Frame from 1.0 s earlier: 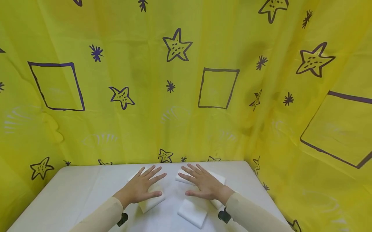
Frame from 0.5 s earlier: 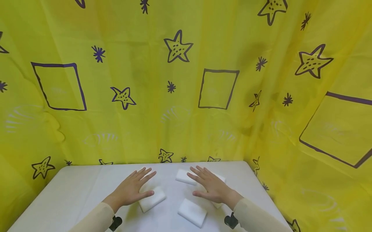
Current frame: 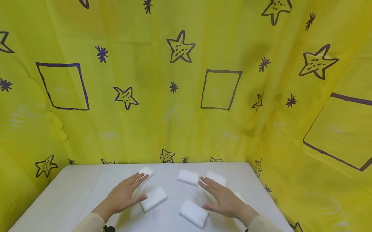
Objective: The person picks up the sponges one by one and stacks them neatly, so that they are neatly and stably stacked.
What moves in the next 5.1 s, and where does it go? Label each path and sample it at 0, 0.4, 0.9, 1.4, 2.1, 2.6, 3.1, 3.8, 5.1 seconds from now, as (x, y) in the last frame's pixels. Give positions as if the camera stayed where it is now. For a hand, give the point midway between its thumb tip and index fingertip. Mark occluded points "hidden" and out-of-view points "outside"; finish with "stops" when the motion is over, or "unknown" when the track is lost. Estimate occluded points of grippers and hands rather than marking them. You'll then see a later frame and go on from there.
white rectangular sponge: (153, 199) (153, 199) (153, 199) (153, 199) (153, 199) (153, 199) (154, 198) (153, 199) (159, 209)
left hand: (149, 186) (146, 191) (146, 192) (147, 194) (150, 197) (152, 199) (153, 201) (153, 202) (158, 211)
right hand: (204, 194) (204, 201) (201, 203) (199, 207) (197, 213) stops

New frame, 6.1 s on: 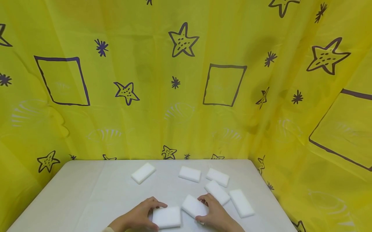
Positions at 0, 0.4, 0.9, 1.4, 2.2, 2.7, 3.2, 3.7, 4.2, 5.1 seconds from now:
white rectangular sponge: (195, 208) (195, 208) (195, 208) (194, 207) (189, 205) (186, 207) (182, 208) (178, 209) (176, 211) (175, 211)
right hand: (198, 210) (198, 210) (198, 210) (198, 209) (194, 208) (191, 209) (187, 209) (183, 210) (181, 212) (180, 212)

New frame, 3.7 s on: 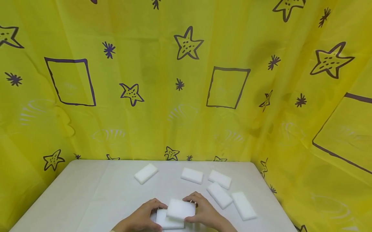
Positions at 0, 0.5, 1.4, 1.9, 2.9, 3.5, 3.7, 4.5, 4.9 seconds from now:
white rectangular sponge: (170, 220) (170, 222) (169, 223) (170, 224) (170, 227) stops
white rectangular sponge: (181, 210) (178, 212) (178, 212) (175, 213) (171, 215) stops
right hand: (185, 211) (183, 212) (182, 213) (180, 214) (176, 215) stops

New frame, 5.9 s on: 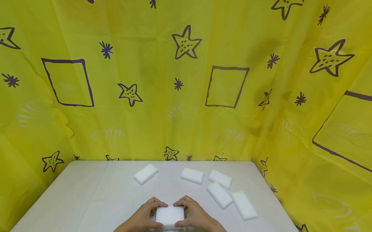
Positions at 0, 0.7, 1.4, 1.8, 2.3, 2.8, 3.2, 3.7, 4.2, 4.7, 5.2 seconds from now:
white rectangular sponge: (244, 206) (244, 206) (244, 206) (244, 206) (244, 206) (244, 206) (243, 205) (243, 205) (243, 205) (243, 203) (243, 197)
right hand: (176, 215) (198, 201) (232, 195) (245, 197) (248, 202) (247, 205) (245, 206) (244, 205) (245, 205) (247, 203) (247, 197)

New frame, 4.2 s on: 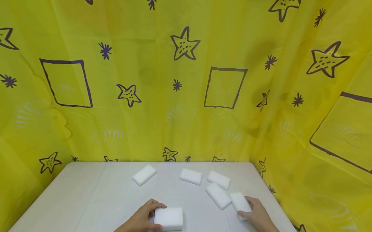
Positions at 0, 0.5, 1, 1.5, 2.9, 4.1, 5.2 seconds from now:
white rectangular sponge: (241, 206) (242, 203) (242, 197) (238, 193) (224, 193) (212, 193) (201, 196)
right hand: (243, 206) (245, 203) (245, 197) (242, 194) (229, 193) (216, 194) (205, 197)

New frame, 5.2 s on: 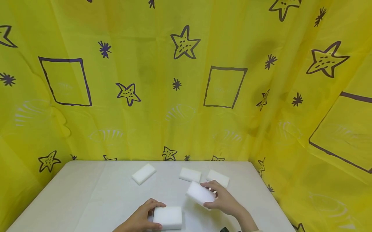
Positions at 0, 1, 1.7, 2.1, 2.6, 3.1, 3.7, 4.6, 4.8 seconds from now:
white rectangular sponge: (201, 195) (190, 199) (183, 202) (178, 204) (173, 207) (170, 209) (169, 212) stops
right hand: (204, 196) (194, 200) (187, 203) (182, 206) (177, 209) (174, 211) (172, 213) stops

